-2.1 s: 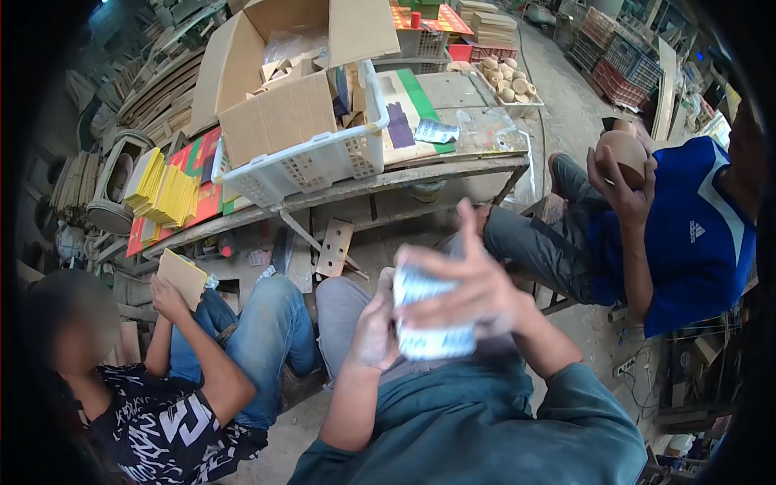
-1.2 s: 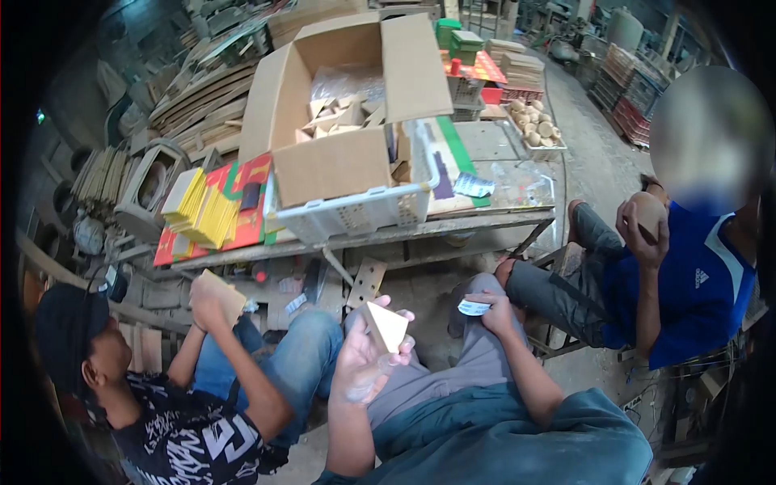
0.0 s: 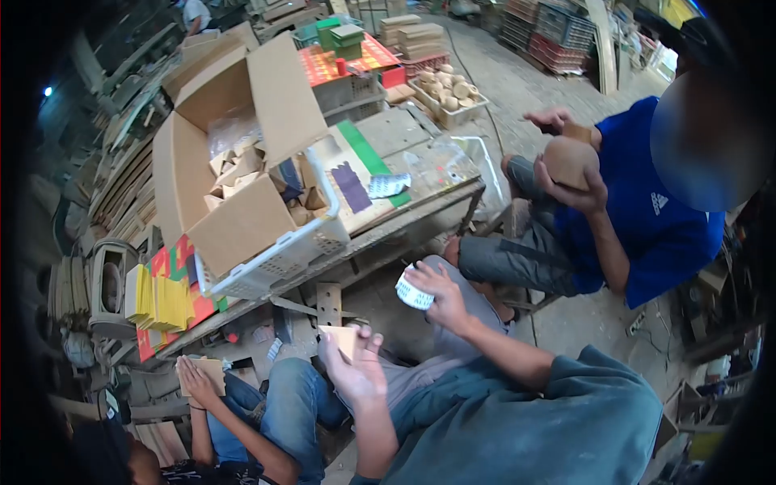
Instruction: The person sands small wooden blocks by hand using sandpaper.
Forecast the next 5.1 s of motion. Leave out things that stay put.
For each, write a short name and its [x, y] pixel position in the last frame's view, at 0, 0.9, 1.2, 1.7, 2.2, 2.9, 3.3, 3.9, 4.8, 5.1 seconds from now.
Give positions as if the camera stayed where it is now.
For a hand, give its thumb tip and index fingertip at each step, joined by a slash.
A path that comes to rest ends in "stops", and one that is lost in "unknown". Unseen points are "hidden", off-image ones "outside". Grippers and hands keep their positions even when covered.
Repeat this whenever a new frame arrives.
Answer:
sandpaper piece with blue-printed white back: [415, 289] [441, 281] [437, 280] [433, 279] [435, 278] [433, 278] [423, 269] [416, 314] [463, 312] [447, 308]
triangular wooden block: [341, 341] [191, 163] [202, 158] [213, 164] [206, 164] [193, 164] [289, 261] [353, 292] [436, 326] [422, 332]
left hand: [324, 335]/[337, 324] [178, 138]/[191, 152] [195, 139]/[204, 150] [207, 150]/[218, 154] [212, 151]/[213, 147] [186, 149]/[199, 153] [274, 250]/[282, 253] [403, 313]/[393, 300] [451, 316]/[442, 301] [436, 320]/[426, 306]
right hand: [416, 297]/[406, 277] [453, 286]/[442, 273] [451, 285]/[440, 270] [446, 283]/[436, 269] [444, 281]/[437, 268] [445, 282]/[437, 269] [432, 290]/[425, 269] [423, 323]/[405, 299] [472, 324]/[452, 298] [453, 326]/[437, 301]

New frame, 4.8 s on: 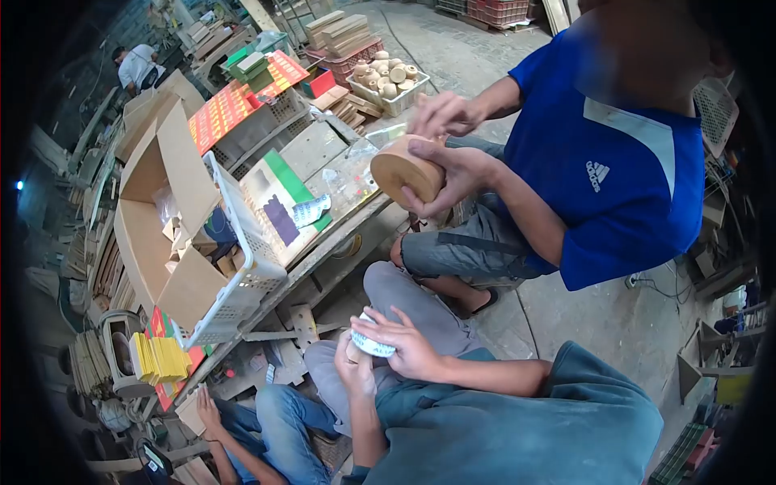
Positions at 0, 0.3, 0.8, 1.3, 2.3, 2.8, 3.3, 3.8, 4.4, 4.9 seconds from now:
sandpaper piece with blue-printed white back: [372, 338] [354, 337] [340, 345] [383, 297] stops
triangular wooden block: [354, 352] [342, 359] [299, 361] [257, 360] hidden hidden hidden [174, 239] hidden hidden
left hand: [367, 341]/[357, 326] [352, 347]/[344, 333] [328, 360]/[328, 350] [233, 358]/[253, 345] [173, 219]/[173, 220] [182, 227]/[182, 223] [173, 221]/[178, 228] [158, 239]/[167, 234] [194, 239]/[174, 216] [233, 238]/[236, 231]
right hand: [389, 345]/[353, 329] [368, 351]/[337, 335] [346, 359]/[319, 343] [398, 305]/[378, 284] [396, 299]/[377, 284] stops

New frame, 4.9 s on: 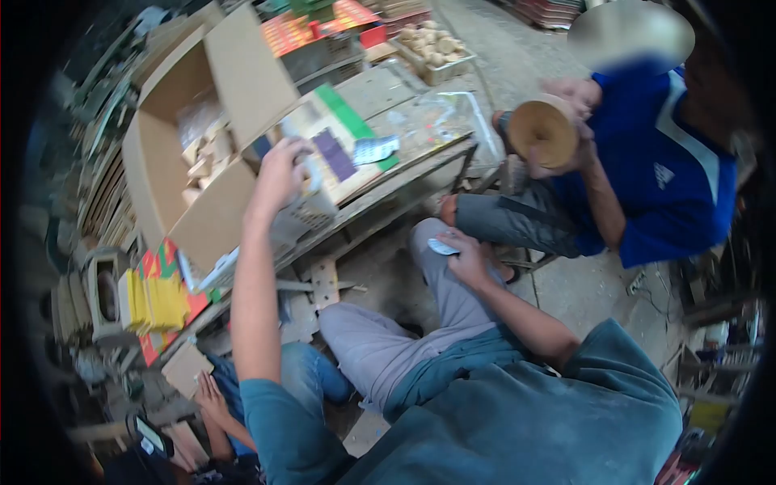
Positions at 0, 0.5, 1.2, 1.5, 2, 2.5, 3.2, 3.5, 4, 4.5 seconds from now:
left hand: [299, 156]/[303, 147] [301, 177]/[292, 171] [289, 198]/[286, 193] [288, 202]/[284, 198] [294, 202]/[286, 200] [310, 189]/[291, 185] [309, 179]/[301, 186] [310, 181]/[301, 186] [308, 179]/[299, 187] [304, 185]/[299, 182]

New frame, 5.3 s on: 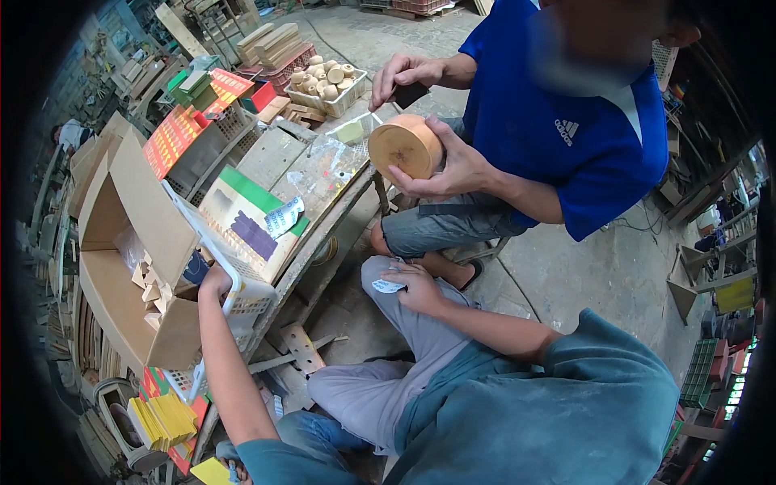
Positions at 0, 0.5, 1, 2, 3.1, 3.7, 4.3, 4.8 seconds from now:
sandpaper piece with blue-printed white back: [388, 286] [389, 286] [387, 285] [388, 283] [375, 370] [366, 374] [370, 361] [379, 352]
left hand: [237, 274]/[232, 268] [237, 274]/[233, 267] [233, 269]/[232, 263] [226, 265]/[230, 269] [384, 369]/[388, 360] [379, 369]/[377, 362] [381, 368]/[381, 360] [387, 367]/[381, 360]
right hand: [401, 290]/[384, 278] [403, 290]/[384, 277] [401, 289]/[384, 279] [401, 286]/[382, 276] [394, 369]/[370, 361] [382, 377]/[368, 363] [376, 370]/[382, 367] [380, 361]/[389, 367]

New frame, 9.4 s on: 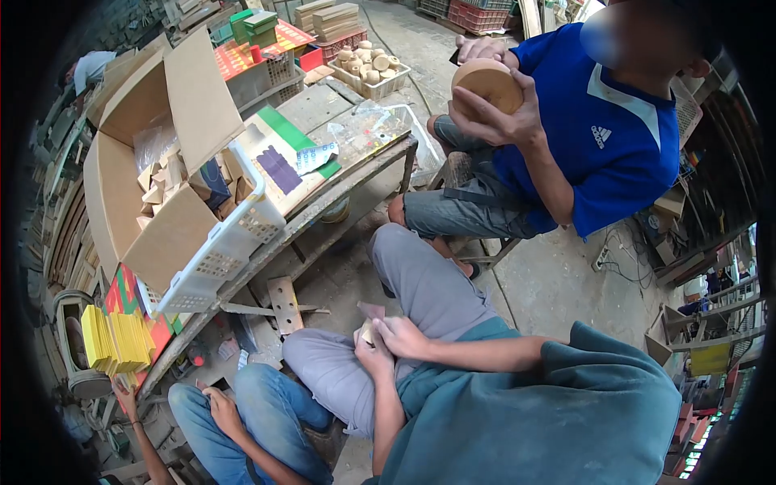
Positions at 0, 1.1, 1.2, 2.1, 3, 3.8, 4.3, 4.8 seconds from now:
sandpaper piece with blue-printed white back: [371, 312] [367, 309] [367, 313] [371, 311] [399, 259] [369, 289] [378, 308] [376, 325]
small triangular wooden block: [369, 333] [367, 335] [365, 335] [366, 333] [352, 307] [352, 292] [360, 316] [362, 336]
left hand: [378, 328]/[376, 324] [372, 329]/[375, 326] [372, 328]/[375, 324] [376, 330]/[369, 325] [347, 318]/[343, 296] [368, 299]/[347, 278] [377, 320]/[361, 305] [377, 333]/[365, 320]
right hand: [376, 320]/[382, 331] [370, 324]/[376, 333] [371, 323]/[378, 333] [376, 314]/[380, 330] [407, 265]/[393, 254] [391, 311]/[370, 281] [385, 319]/[375, 314] [386, 328]/[384, 337]

